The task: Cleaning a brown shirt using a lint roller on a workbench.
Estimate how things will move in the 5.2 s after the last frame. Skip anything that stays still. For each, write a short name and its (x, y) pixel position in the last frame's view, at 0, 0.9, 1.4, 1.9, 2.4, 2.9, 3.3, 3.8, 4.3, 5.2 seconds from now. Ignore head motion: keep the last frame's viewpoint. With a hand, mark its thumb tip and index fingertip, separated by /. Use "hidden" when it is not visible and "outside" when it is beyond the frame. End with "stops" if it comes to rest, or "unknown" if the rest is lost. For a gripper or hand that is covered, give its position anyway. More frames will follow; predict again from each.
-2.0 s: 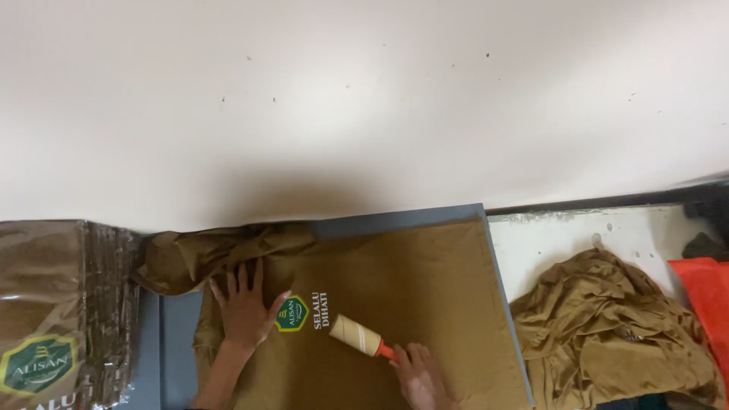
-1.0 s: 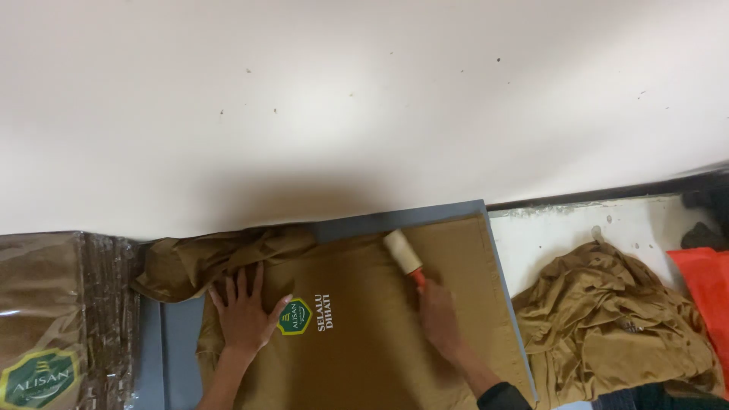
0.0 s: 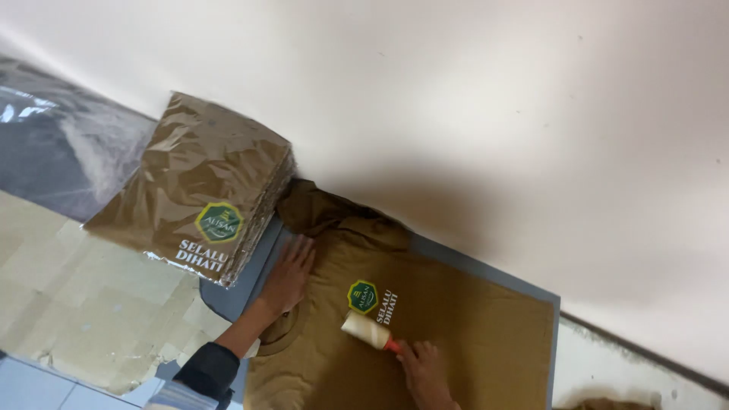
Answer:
lint roller with red handle: (372, 335) (364, 359) (380, 240) (342, 252) (334, 259) (340, 343) (339, 330) (565, 343) (435, 345) outside
left hand: (301, 285)/(313, 248) (323, 254)/(333, 237) (314, 281)/(304, 243) (296, 303)/(300, 275) (295, 303)/(298, 273) (296, 300)/(297, 270) (365, 279)/(365, 255) (361, 293)/(366, 253) (370, 309)/(380, 279) (363, 332)/(372, 286)
right hand: (396, 361)/(395, 345) (414, 354)/(389, 339) (403, 260)/(402, 248) (365, 274)/(363, 263) (361, 279)/(362, 267) (384, 337)/(365, 325) (372, 345)/(367, 329) (557, 369)/(562, 371) (454, 373)/(453, 379) outside

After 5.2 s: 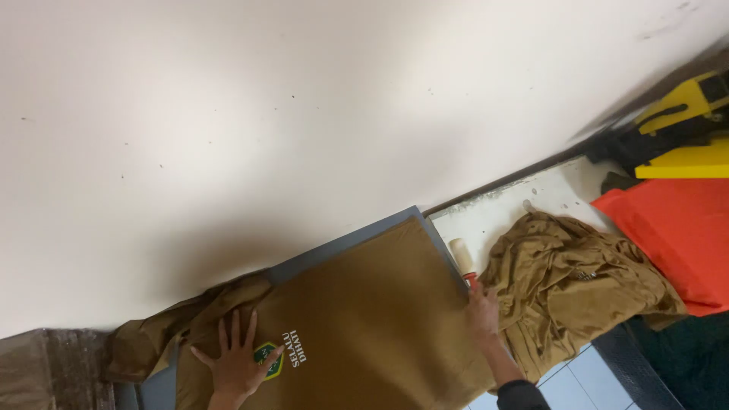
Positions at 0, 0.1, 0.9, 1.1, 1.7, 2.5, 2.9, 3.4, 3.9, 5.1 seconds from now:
lint roller with red handle: (464, 262) (484, 265) (405, 271) (395, 265) (362, 380) (404, 396) (466, 356) (563, 351) (406, 366) (396, 324)
brown shirt with green logo: (337, 339) (337, 339) (318, 326) (320, 329) (326, 353) stops
left hand: (281, 348)/(253, 309) (280, 350)/(250, 317) (266, 358)/(232, 326) (267, 359)/(228, 332) outside outside outside outside outside outside/(250, 403)
right hand: (474, 300)/(474, 289) (485, 300)/(488, 293) (419, 299)/(424, 279) (412, 293)/(416, 279) (396, 394)/(396, 374) outside/(437, 409) (484, 403)/(486, 402) (552, 389)/(556, 392) (437, 397)/(440, 391) (419, 374)/(415, 362)

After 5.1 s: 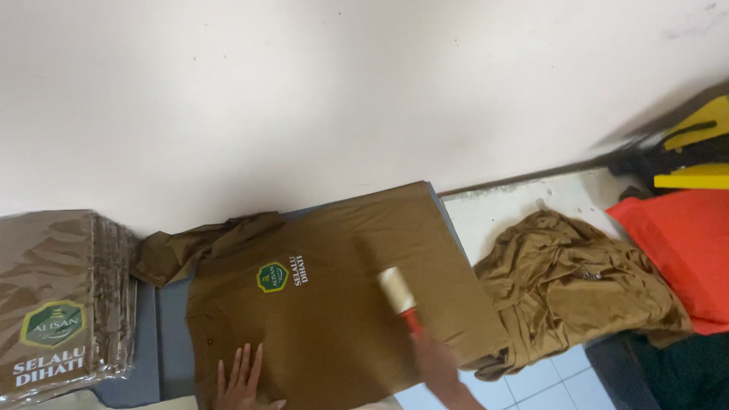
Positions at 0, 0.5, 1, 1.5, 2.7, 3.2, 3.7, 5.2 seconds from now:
lint roller with red handle: (401, 297) (485, 261) (419, 329) (423, 317) (389, 312) (358, 357) (332, 377) (307, 375)
brown shirt with green logo: (337, 302) (337, 302) (337, 302) (331, 304) (325, 293) (330, 307) stops
left hand: (285, 399)/(258, 348) (245, 371)/(255, 349) (241, 381)/(251, 356) (278, 393)/(264, 354) (282, 404)/(265, 378) (252, 398)/(252, 359) (240, 386)/(242, 353) (223, 399)/(236, 359)
right hand: (420, 346)/(417, 334) (479, 288)/(485, 298) (443, 367)/(449, 356) (443, 351)/(450, 333) (402, 350)/(413, 350) (385, 389)/(396, 380) (363, 403)/(370, 387) (348, 368)/(344, 355)

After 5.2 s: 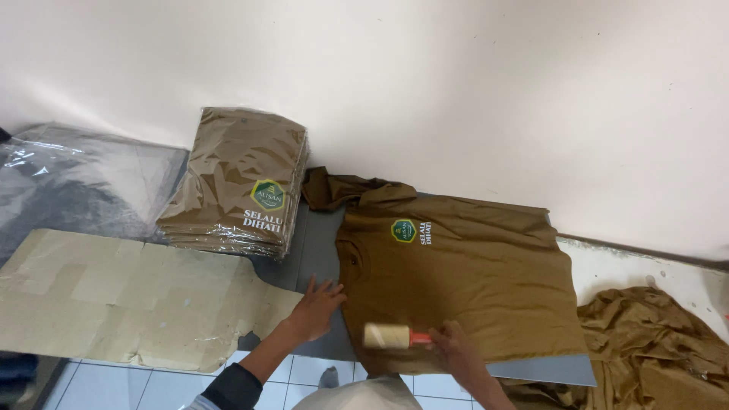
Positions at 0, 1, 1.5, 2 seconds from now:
lint roller with red handle: (394, 337) (386, 354) (408, 279) (415, 337)
left hand: (324, 324)/(343, 298) (321, 314)/(342, 276) (319, 318)/(349, 283) (357, 329)/(375, 302)
right hand: (432, 347)/(432, 335) (411, 332)/(403, 319) (428, 307)/(433, 300) (439, 373)/(444, 367)

